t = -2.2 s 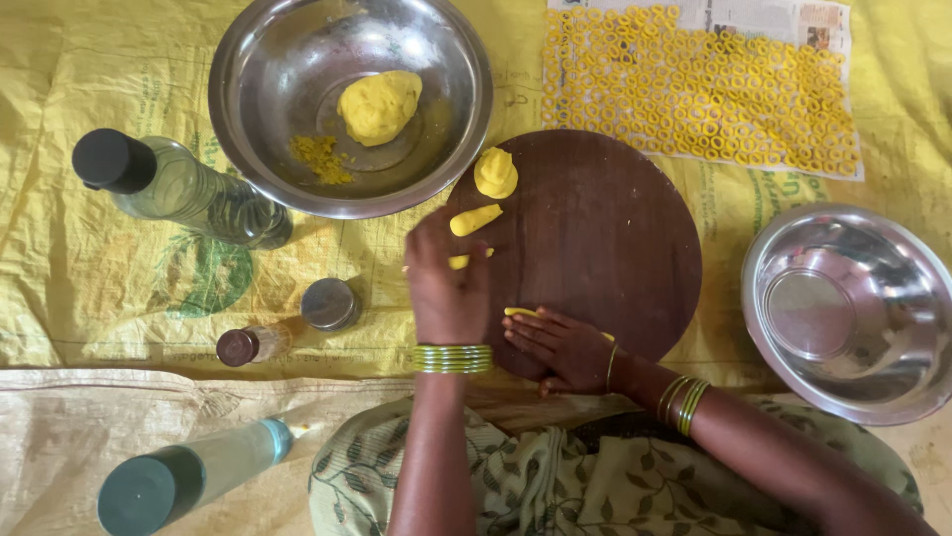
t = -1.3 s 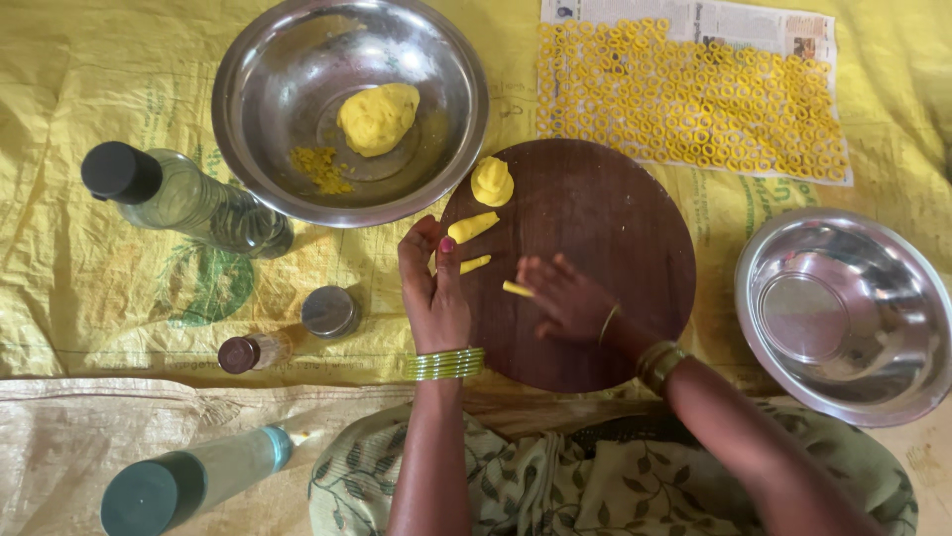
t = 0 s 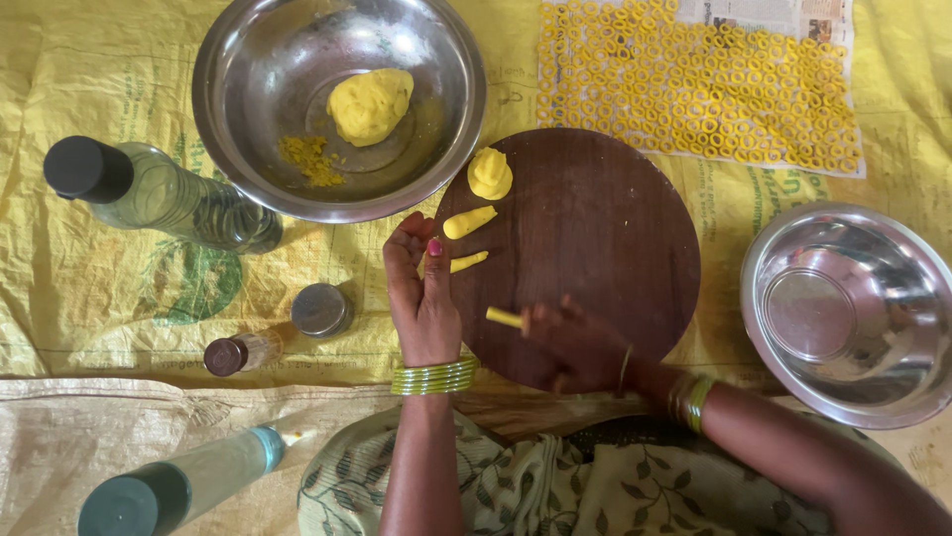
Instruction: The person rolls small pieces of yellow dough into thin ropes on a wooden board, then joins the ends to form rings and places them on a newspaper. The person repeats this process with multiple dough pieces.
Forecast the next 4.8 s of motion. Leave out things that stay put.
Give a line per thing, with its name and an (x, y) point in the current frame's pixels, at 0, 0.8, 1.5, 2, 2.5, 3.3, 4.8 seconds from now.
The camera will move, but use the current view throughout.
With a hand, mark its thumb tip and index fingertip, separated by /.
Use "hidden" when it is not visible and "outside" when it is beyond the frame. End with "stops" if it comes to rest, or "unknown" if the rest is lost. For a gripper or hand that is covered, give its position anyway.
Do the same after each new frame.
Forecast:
long thin yellow dough rope: (541, 328) (554, 293) (576, 257) (581, 265) (589, 304) (581, 255) (582, 302)
left hand: (436, 245)/(427, 222) (471, 257)/(442, 231) (526, 234)/(529, 216) (522, 257)/(519, 241) (497, 288)/(482, 263) (491, 267)/(466, 237) (488, 271)/(455, 239)
right hand: (548, 391)/(528, 326) (561, 318)/(555, 258) (622, 292)/(623, 273) (638, 278)/(639, 268) (620, 283)/(628, 253) (527, 230)/(544, 173) (526, 353)/(529, 291)

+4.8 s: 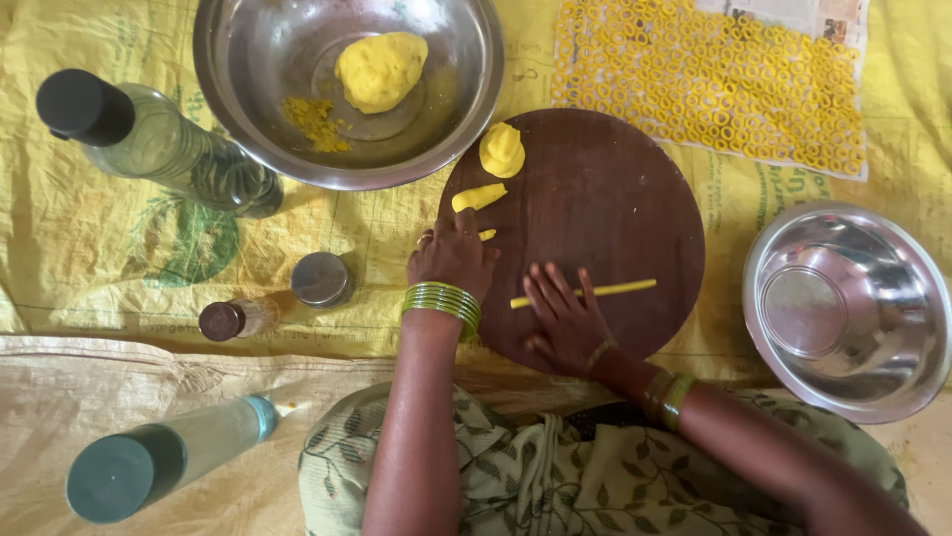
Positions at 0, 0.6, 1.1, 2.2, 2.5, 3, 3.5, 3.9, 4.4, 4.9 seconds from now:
long thin yellow dough rope: (583, 292) (580, 258) (582, 309) (575, 280) (570, 262) (575, 296) (575, 271) (576, 277) (582, 295) (580, 258)
right hand: (525, 340)/(531, 278) (499, 264)/(519, 204) (519, 395)/(512, 322) (497, 312)/(498, 250) (519, 269)/(529, 205) (528, 366)/(516, 304) (520, 340)/(508, 277) (509, 327)/(501, 266) (549, 375)/(537, 309) (537, 296)/(539, 234)

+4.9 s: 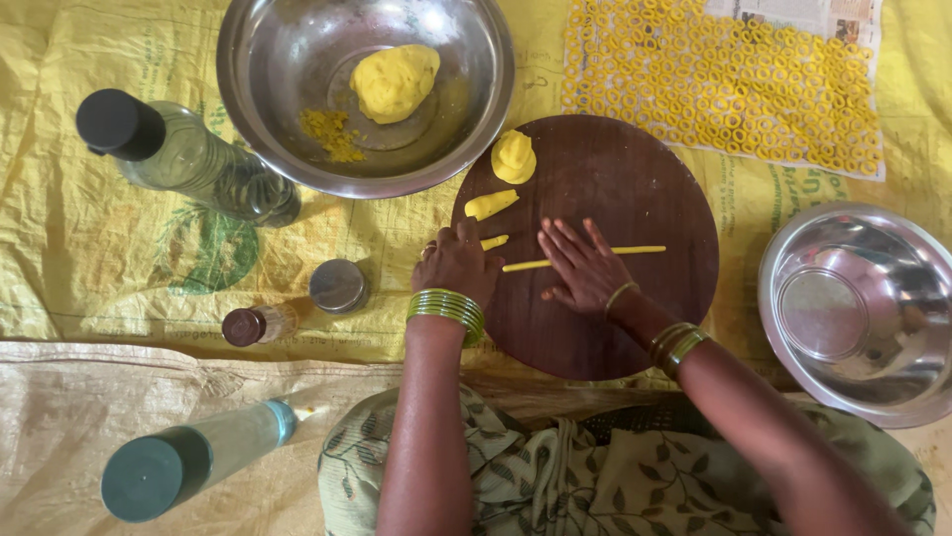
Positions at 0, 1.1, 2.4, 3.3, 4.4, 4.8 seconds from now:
long thin yellow dough rope: (583, 256) (585, 288) (584, 268) (593, 284) (599, 295) (595, 255)
left hand: (501, 262)/(465, 236) (492, 265)/(464, 235) (494, 275)/(478, 228) (497, 272)/(474, 230) (515, 273)/(497, 231) (510, 272)/(498, 242)
right hand: (541, 295)/(541, 234) (573, 365)/(560, 298) (574, 319)/(560, 257) (602, 350)/(584, 284) (634, 359)/(604, 298) (608, 284)/(595, 224)

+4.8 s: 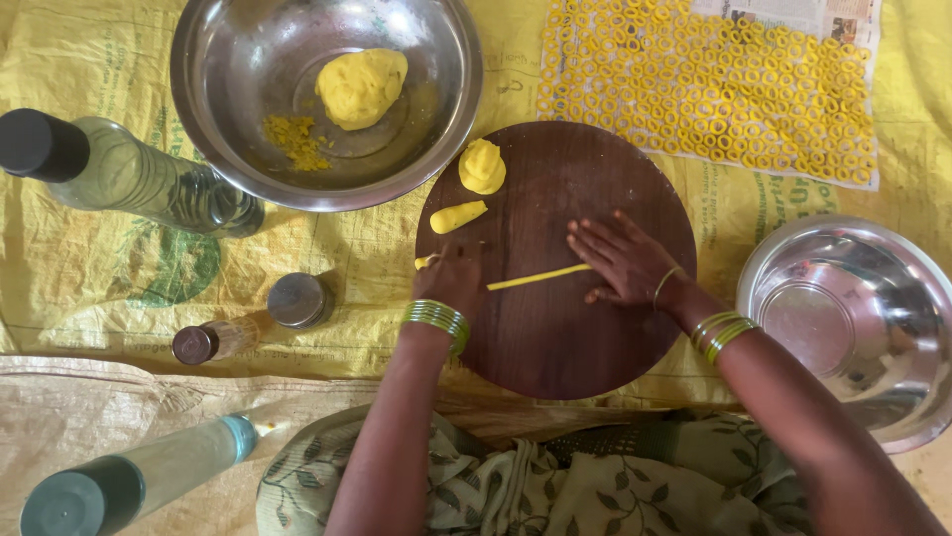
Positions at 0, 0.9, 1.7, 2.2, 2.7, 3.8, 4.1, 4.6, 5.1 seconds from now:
long thin yellow dough rope: (574, 270) (555, 262) (548, 274) (555, 279) (555, 292) (555, 259) (553, 260) (555, 262) (577, 285)
left hand: (485, 287)/(474, 255) (477, 257)/(473, 263) (451, 284)/(437, 272) (387, 262)/(359, 249) (412, 264)/(381, 252) (422, 277)/(399, 262) (420, 275)/(417, 270) (463, 282)/(456, 283) (485, 299)/(480, 292)
right hand: (587, 299)/(574, 237) (627, 260)/(633, 251) (624, 263)/(627, 228) (559, 307)/(571, 247) (573, 354)/(588, 291) (563, 282)/(584, 223) (571, 300)/(589, 240) (563, 292)/(580, 232) (600, 358)/(602, 296)

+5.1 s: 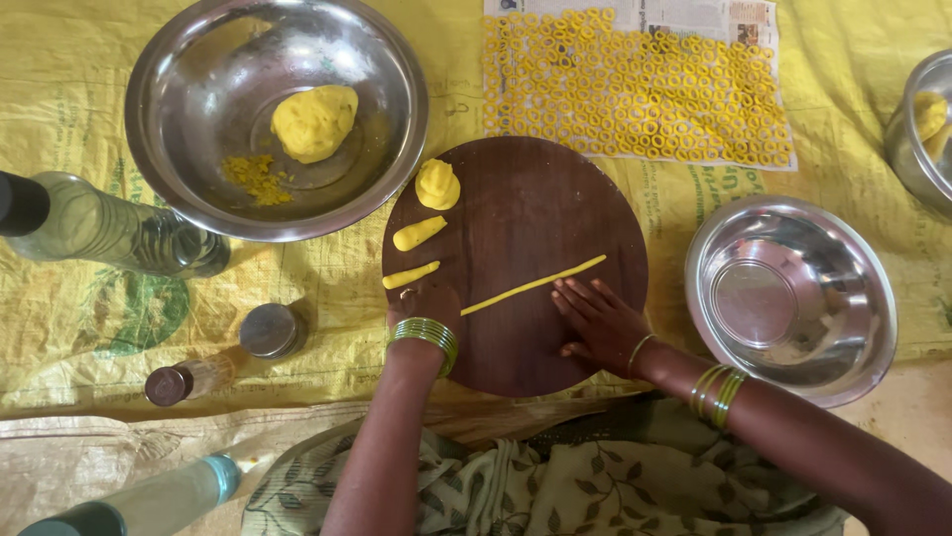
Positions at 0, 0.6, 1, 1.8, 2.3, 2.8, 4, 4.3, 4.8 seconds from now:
long thin yellow dough rope: (533, 284) (522, 266) (534, 291) (539, 290) (532, 284) (535, 282) (542, 303) (535, 301) (525, 263)
left hand: (446, 306)/(441, 301) (441, 295)/(436, 289) (442, 299)/(435, 286) stops
right hand: (562, 350)/(557, 291) (533, 290)/(543, 232) (561, 345)/(560, 282) (556, 344)/(545, 282) (564, 313)/(560, 253) (572, 324)/(572, 261) (610, 330)/(600, 264) (584, 322)/(577, 262) (563, 297)/(562, 235)

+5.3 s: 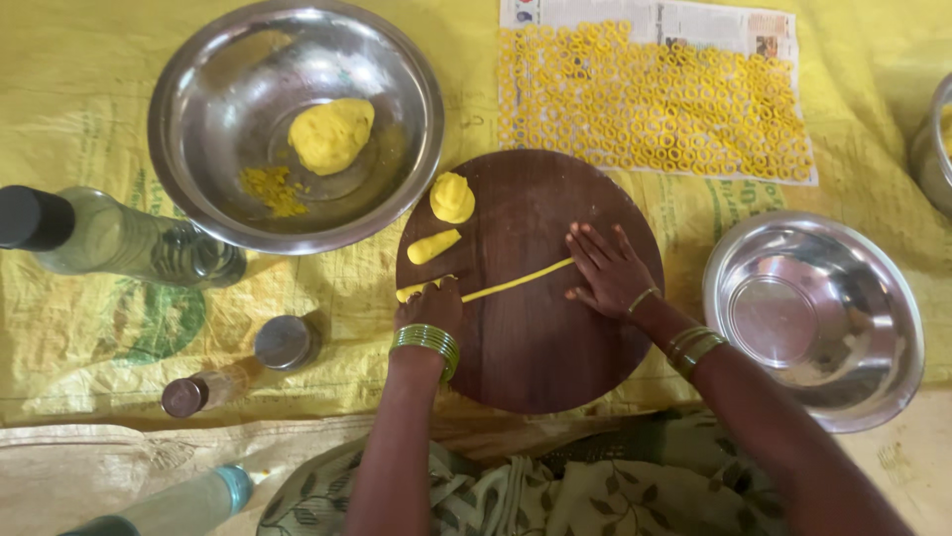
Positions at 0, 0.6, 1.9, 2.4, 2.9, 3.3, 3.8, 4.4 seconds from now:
long thin yellow dough rope: (535, 275) (542, 295) (537, 257) (543, 292) (539, 271) (547, 296) (539, 274) (549, 295)
right hand: (568, 293)/(573, 237) (603, 335)/(601, 276) (572, 264)/(586, 211) (604, 311)/(609, 256) (602, 296)/(607, 241) (629, 299)/(642, 244) (587, 262)/(599, 211) (621, 299)/(630, 242)

